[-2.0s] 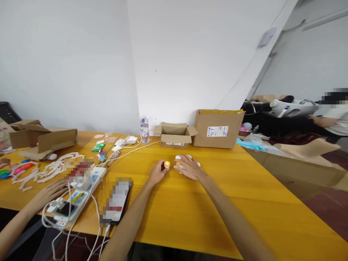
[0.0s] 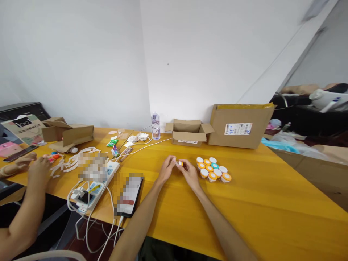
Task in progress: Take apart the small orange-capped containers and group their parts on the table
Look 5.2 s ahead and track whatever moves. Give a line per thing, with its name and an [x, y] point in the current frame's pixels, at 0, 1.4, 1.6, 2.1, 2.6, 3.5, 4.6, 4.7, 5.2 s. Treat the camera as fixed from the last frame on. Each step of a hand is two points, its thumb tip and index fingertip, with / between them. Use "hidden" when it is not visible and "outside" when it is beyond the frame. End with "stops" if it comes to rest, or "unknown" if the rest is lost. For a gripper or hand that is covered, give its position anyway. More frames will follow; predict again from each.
small white container with orange cap: [179, 164] [178, 166] [177, 167] [175, 170] [177, 171] [177, 170] [181, 166] [181, 166] [178, 167]
left hand: [176, 158]/[177, 161] [175, 158]/[174, 167] [176, 161]/[175, 168] [173, 164]/[172, 172] [174, 166]/[175, 170] [173, 166]/[172, 168] [167, 161]/[165, 157] [167, 161]/[166, 159] [178, 165]/[178, 166]
right hand: [177, 164]/[177, 162] [174, 168]/[176, 165] [174, 169]/[176, 165] [171, 174]/[174, 169] [172, 174]/[174, 168] [173, 172]/[174, 167] [178, 168]/[179, 165] [178, 168]/[179, 165] [175, 169]/[175, 165]

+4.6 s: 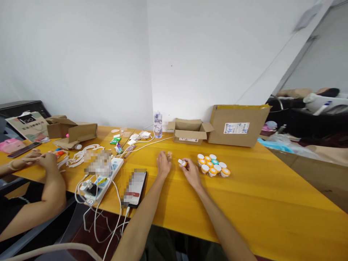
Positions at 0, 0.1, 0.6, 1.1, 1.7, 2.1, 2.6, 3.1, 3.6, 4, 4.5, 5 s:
left hand: [168, 158]/[167, 154] [169, 158]/[168, 157] [180, 162]/[180, 163] [180, 162]/[179, 163] [181, 162]/[180, 164] [180, 162]/[180, 167] [177, 159]/[178, 162] [175, 156]/[176, 159] [181, 165]/[180, 161] [182, 165]/[180, 162] stops
right hand: [180, 165]/[180, 162] [180, 164]/[180, 162] [177, 165]/[177, 162] [176, 166]/[176, 163] [177, 166]/[177, 163] [176, 167]/[176, 165] [178, 166]/[176, 161] [175, 171]/[176, 167] [180, 162]/[177, 164] stops

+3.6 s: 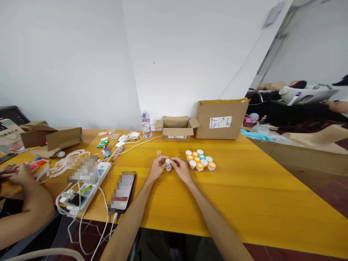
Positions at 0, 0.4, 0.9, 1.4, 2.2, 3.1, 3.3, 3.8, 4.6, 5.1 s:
left hand: [170, 163]/[169, 160] [171, 164]/[170, 160] [172, 165]/[171, 161] [172, 165]/[171, 160] [169, 162]/[169, 159] [168, 159]/[168, 159] [170, 161]/[170, 160] [170, 163]/[172, 161] [168, 161]/[169, 160] [156, 160]/[158, 155]

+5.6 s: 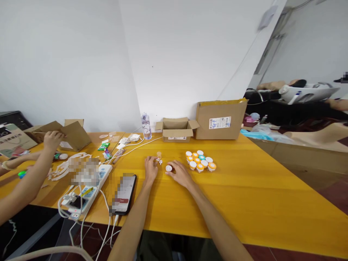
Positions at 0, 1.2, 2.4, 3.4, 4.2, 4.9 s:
small white container with orange cap: [169, 168] [172, 164] [165, 160] stops
left hand: [154, 164]/[158, 159] [168, 170]/[170, 167] [167, 166]/[169, 167] [163, 164]/[165, 165] [168, 165]/[170, 166] [167, 165]/[169, 166]
right hand: [166, 172]/[165, 167] [173, 166]/[170, 165] [168, 164]/[168, 164] [171, 164]/[171, 164] [168, 167]/[165, 163] [167, 167]/[165, 165]

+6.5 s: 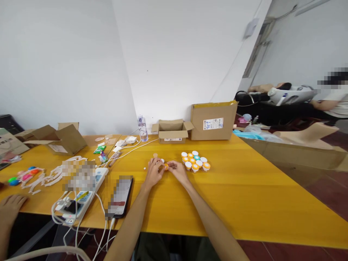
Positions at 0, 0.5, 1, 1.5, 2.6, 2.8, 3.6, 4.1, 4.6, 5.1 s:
orange container lid: [166, 167] [165, 166] [165, 166] [165, 165] [158, 166] [160, 167] [157, 166] stops
left hand: [164, 168]/[166, 168] [163, 165]/[165, 168] [164, 167]/[167, 167] [165, 167]/[166, 166] [158, 168]/[160, 165] [161, 167]/[164, 165] [162, 167]/[164, 168] [156, 165]/[159, 165] [151, 159]/[153, 161] [141, 154]/[146, 154]
right hand: [165, 167]/[165, 165] [164, 168]/[164, 165] [164, 168]/[165, 164] [165, 167]/[164, 163] [167, 166]/[167, 165] [165, 167]/[166, 165] [165, 167]/[164, 166] [165, 171]/[162, 168] [159, 175]/[160, 161] [147, 172]/[157, 153]

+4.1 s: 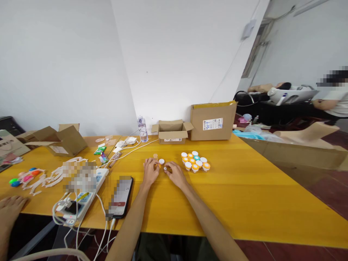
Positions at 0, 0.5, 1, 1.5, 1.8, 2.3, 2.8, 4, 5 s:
small white container with orange cap: [188, 166] [188, 166] [188, 166] [188, 166] [188, 166] [188, 166] [180, 177] [179, 170] [171, 170]
small clear plastic cap: [156, 156] [156, 156] [155, 156] [151, 154] [148, 153] stops
left hand: [157, 166]/[160, 165] [151, 160]/[153, 162] [141, 155]/[146, 154] [138, 156]/[141, 155] [149, 157]/[152, 156] [162, 161]/[163, 163] [172, 159]/[172, 157] [179, 169]/[180, 169] [168, 161]/[169, 169]
right hand: [165, 171]/[162, 169] [159, 175]/[160, 161] [147, 173]/[157, 154] [141, 162]/[143, 150] [158, 157]/[158, 149] [187, 168]/[184, 161] [179, 180]/[175, 174] [175, 171]/[176, 170] [169, 172]/[168, 168]

